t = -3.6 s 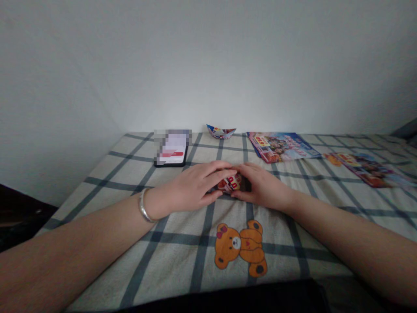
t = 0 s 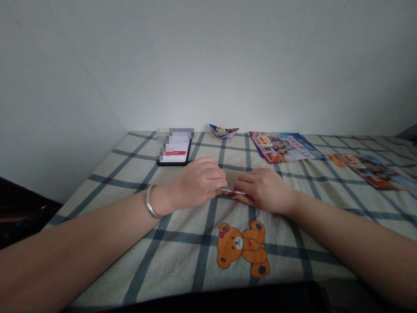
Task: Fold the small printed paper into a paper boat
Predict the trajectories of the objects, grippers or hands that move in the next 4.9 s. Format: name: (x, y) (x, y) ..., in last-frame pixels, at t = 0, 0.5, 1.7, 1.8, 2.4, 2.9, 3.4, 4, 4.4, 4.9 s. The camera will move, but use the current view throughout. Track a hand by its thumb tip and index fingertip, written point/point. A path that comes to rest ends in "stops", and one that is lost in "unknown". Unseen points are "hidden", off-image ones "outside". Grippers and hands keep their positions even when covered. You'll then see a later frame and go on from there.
folded colorful printed paper: (232, 190) (231, 184) (228, 184) (228, 184) (229, 183) (231, 177) (232, 180) (232, 181) (232, 183) (230, 187)
left hand: (227, 187)/(223, 189) (226, 183)/(225, 182) (223, 184)/(219, 181) (224, 184)/(220, 181) (232, 194)/(227, 177) (230, 180)/(227, 177) (230, 183)/(224, 182) (225, 176)/(218, 178) (225, 179)/(222, 180) (220, 176)/(220, 177)
right hand: (232, 198)/(241, 194) (234, 192)/(244, 190) (238, 189)/(236, 186) (238, 190)/(235, 187) (238, 188)/(236, 185) (238, 184)/(232, 176) (239, 181)/(235, 182) (241, 176)/(238, 178) (240, 180)/(228, 174) (240, 183)/(244, 181)

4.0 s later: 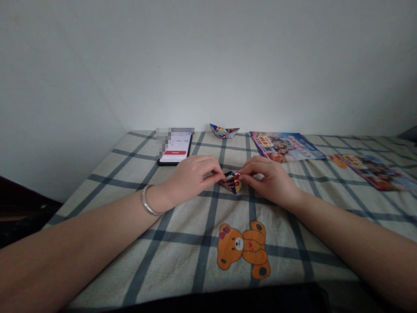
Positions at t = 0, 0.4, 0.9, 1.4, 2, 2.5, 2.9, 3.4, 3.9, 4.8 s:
folded colorful printed paper: (232, 181) (232, 183) (230, 187) (234, 183) (233, 183) (235, 182) (237, 183) (239, 186) (237, 185) (231, 173)
left hand: (225, 176)/(219, 178) (225, 179)/(223, 180) (220, 176)/(220, 177) (211, 177)/(220, 180) (210, 178)/(222, 181) (221, 183)/(228, 184) (226, 185)/(231, 191) (225, 188)/(233, 193) (224, 189)/(229, 190) (217, 181)/(211, 178)
right hand: (241, 176)/(239, 178) (240, 180)/(228, 174) (240, 183)/(244, 181) (257, 183)/(243, 175) (256, 183)/(243, 186) (238, 192)/(236, 185) (242, 187)/(236, 186) (242, 187)/(243, 188) (240, 186)/(240, 188) (242, 181)/(248, 182)

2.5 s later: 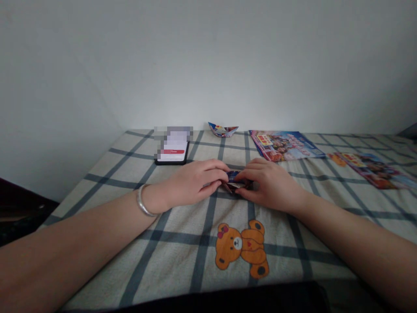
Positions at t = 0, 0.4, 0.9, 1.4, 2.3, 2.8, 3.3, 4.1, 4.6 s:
folded colorful printed paper: (235, 181) (236, 182) (238, 185) (236, 184) (230, 173) (231, 178) (231, 178) (229, 182) (228, 186)
left hand: (220, 182)/(227, 183) (225, 184)/(230, 190) (224, 187)/(232, 192) (224, 188)/(229, 189) (216, 180)/(210, 177) (218, 176)/(209, 180) (218, 178)/(221, 174) (225, 184)/(226, 177) (227, 186)/(221, 185)
right hand: (237, 191)/(235, 184) (241, 186)/(236, 185) (241, 186)/(242, 187) (239, 185)/(240, 187) (241, 180)/(247, 181) (240, 179)/(246, 180) (233, 188)/(229, 174) (233, 184)/(234, 187) (231, 188)/(234, 190)

